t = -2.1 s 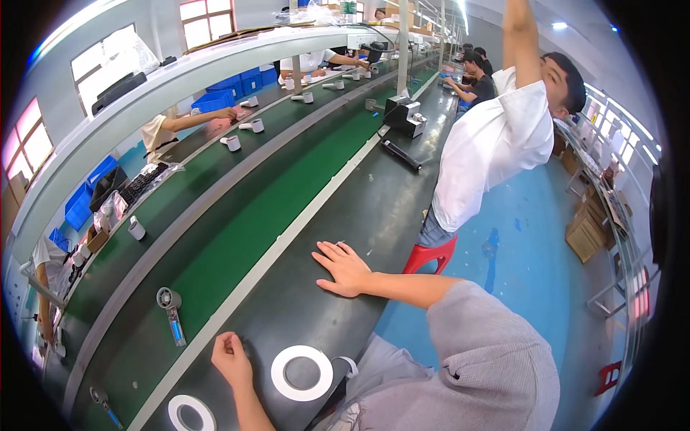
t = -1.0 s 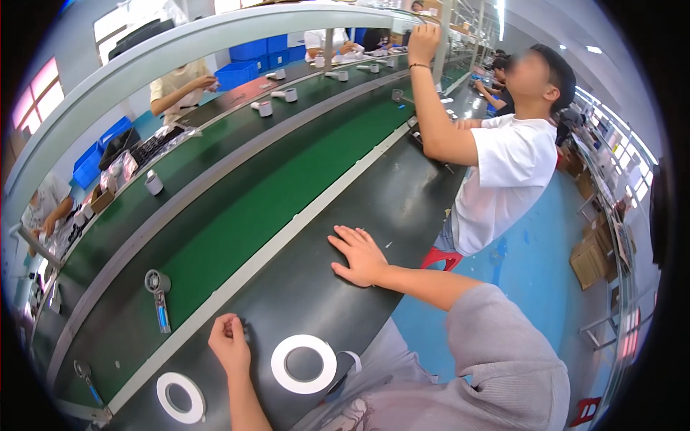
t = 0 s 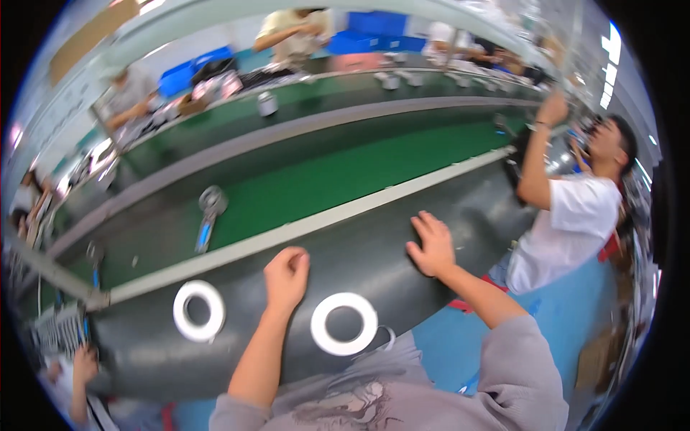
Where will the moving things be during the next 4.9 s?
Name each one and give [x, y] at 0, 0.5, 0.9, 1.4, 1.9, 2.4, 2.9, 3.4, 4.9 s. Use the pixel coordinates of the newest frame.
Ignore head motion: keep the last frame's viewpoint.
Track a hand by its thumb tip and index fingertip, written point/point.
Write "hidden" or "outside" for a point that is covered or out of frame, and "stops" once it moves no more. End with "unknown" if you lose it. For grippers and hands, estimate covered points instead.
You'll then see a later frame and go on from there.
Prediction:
left hand: [303, 257]/[303, 256] [310, 257]/[308, 255] [303, 255]/[302, 254] [291, 253]/[289, 253] [288, 339]/[289, 339] [308, 352]/[293, 344] [309, 371]/[296, 362] [301, 368]/[286, 356] [303, 359]/[291, 347]

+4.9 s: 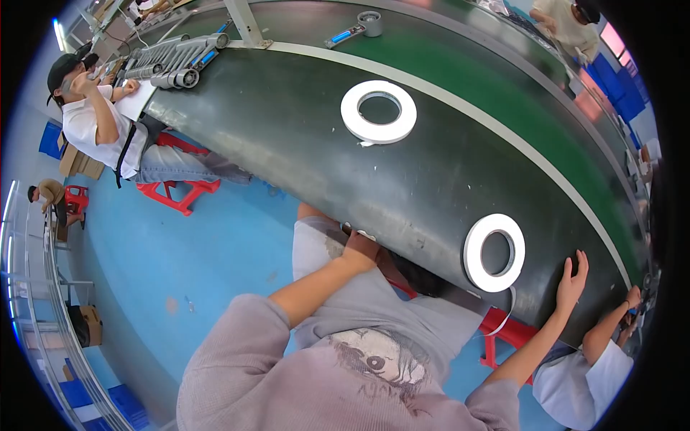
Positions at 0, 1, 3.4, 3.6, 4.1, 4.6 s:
left hand: [379, 252]/[382, 233] [511, 165]/[502, 169] unknown
right hand: [571, 261]/[579, 252] [562, 244]/[571, 239] [548, 173]/[546, 172] [558, 171]/[552, 165] [576, 180]/[557, 165] [585, 188]/[559, 162]

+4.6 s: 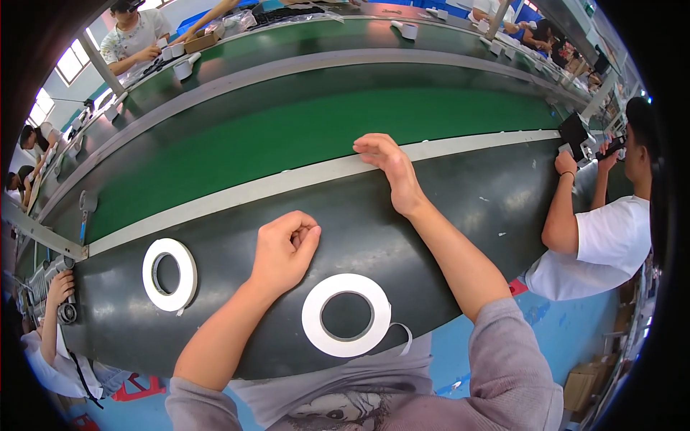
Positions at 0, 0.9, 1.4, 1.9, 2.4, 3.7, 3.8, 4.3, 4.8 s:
white tape roll with loose backing strip: [346, 315] [346, 315] [346, 315] [346, 315] [346, 315] [328, 326] [324, 327] [323, 319] [312, 329]
gray handheld fan with blue battery: hidden hidden hidden hidden hidden [507, 95] [507, 95] [501, 95] [479, 98]
left hand: [315, 230]/[311, 232] [337, 280]/[343, 224] [343, 276]/[341, 227] [336, 269]/[333, 231] [321, 253]/[321, 232] [332, 376]/[332, 349] [331, 374]/[325, 348] [319, 366]/[319, 352] [321, 372]/[312, 357]
right hand: [401, 147]/[358, 141] [399, 155]/[303, 174] [384, 158]/[298, 177] [370, 159]/[290, 177] [397, 141]/[316, 154] [499, 130]/[516, 126] [502, 125]/[518, 121] [515, 108]/[523, 108] [492, 122]/[485, 115]

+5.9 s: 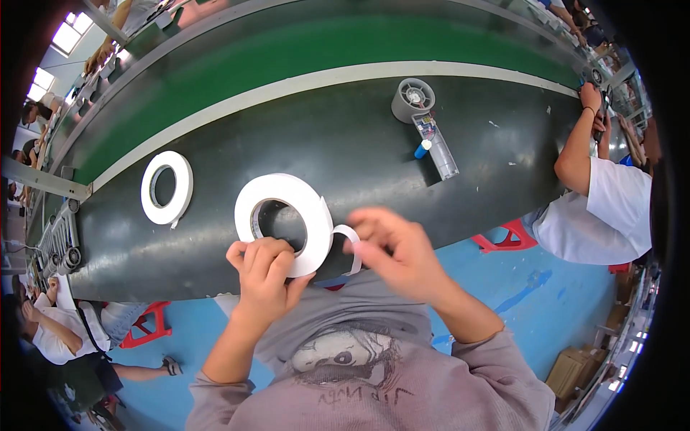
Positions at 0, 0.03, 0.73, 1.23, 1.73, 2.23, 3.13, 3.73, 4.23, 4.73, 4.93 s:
white tape roll with loose backing strip: [284, 224] [283, 223] [282, 212] [282, 212] [282, 212] [288, 212] [325, 220] [334, 250] [324, 235] stops
gray handheld fan with blue battery: [424, 124] [424, 124] [427, 123] [415, 154] [399, 160] [400, 162] [398, 162] [403, 155] [393, 152] [390, 156] [388, 156]
left hand: [310, 272]/[294, 256] [309, 271]/[292, 255] [388, 199]/[381, 171] [402, 172]/[395, 192] [394, 184]/[382, 213] [308, 231]/[307, 209] [331, 277]/[332, 248] [362, 295]/[358, 265] [379, 149]/[365, 112] [404, 146]/[395, 122] [404, 145]/[395, 120]
right hand: [372, 239]/[367, 222] [359, 250]/[355, 239] [438, 149]/[438, 141] [424, 186]/[430, 161] [392, 229]/[395, 205] [396, 235]/[387, 186] [395, 237]/[382, 193] [397, 220]/[404, 177] [416, 224]/[403, 177] [426, 223]/[411, 190] [425, 221]/[409, 189]

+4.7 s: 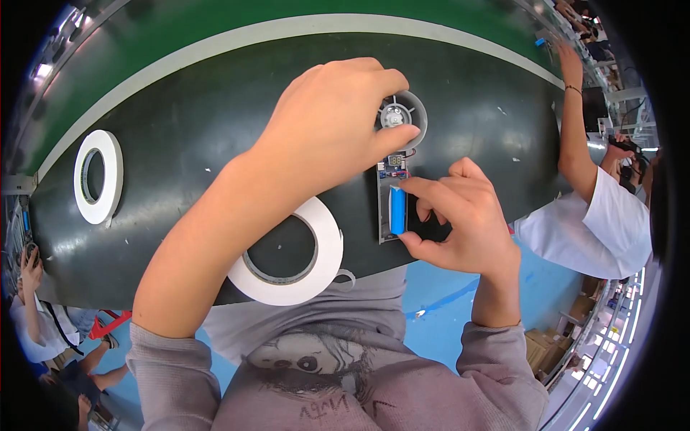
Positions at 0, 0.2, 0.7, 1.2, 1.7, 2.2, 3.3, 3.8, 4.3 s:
white tape roll with loose backing strip: [282, 248] [282, 248] [282, 248] [282, 248] [261, 211] [227, 159] [245, 202] [278, 175] [278, 175]
gray handheld fan with blue battery: [394, 163] [387, 165] [386, 175] [427, 112] outside stops
gray handheld fan with blue battery: hidden hidden [542, 39] [542, 39] [542, 39] [542, 39] [529, 32] [516, 110] [476, 138]
left hand: [402, 129]/[391, 93] [401, 127]/[393, 90] [403, 127]/[393, 89] [322, 162]/[314, 100] [270, 280]/[266, 257] [252, 224]/[240, 200] [256, 233]/[243, 235] [435, 176]/[431, 124] [454, 163]/[438, 180]
right hand: [416, 231]/[403, 190] [413, 227]/[400, 187] [404, 205]/[412, 161] [398, 147]/[387, 125] outside [317, 298]/[323, 292] [530, 51]/[525, 46] [499, 179]/[491, 163] [462, 196]/[459, 178]

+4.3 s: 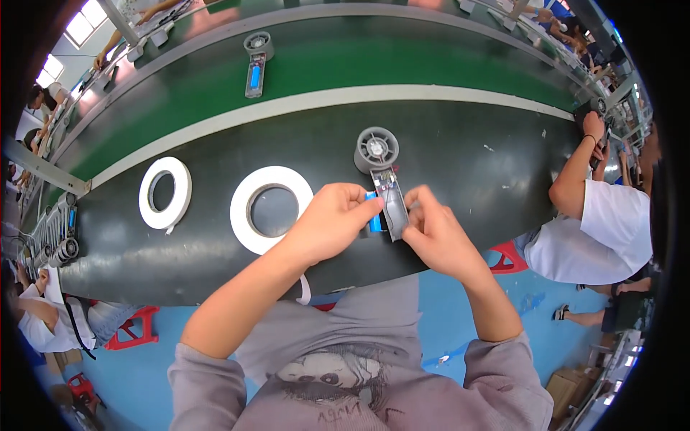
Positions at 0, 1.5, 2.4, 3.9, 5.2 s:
white tape roll with loose backing strip: [274, 211] [274, 211] [312, 227] [313, 239] [313, 239]
left hand: [383, 200]/[375, 216] [306, 226]/[311, 212] [334, 283]/[322, 247] [391, 167]/[378, 141] [395, 171]/[381, 138]
right hand: [406, 231]/[403, 216] [372, 255]/[371, 206] [367, 258]/[365, 206] [403, 248]/[395, 207] [398, 220]/[397, 204]

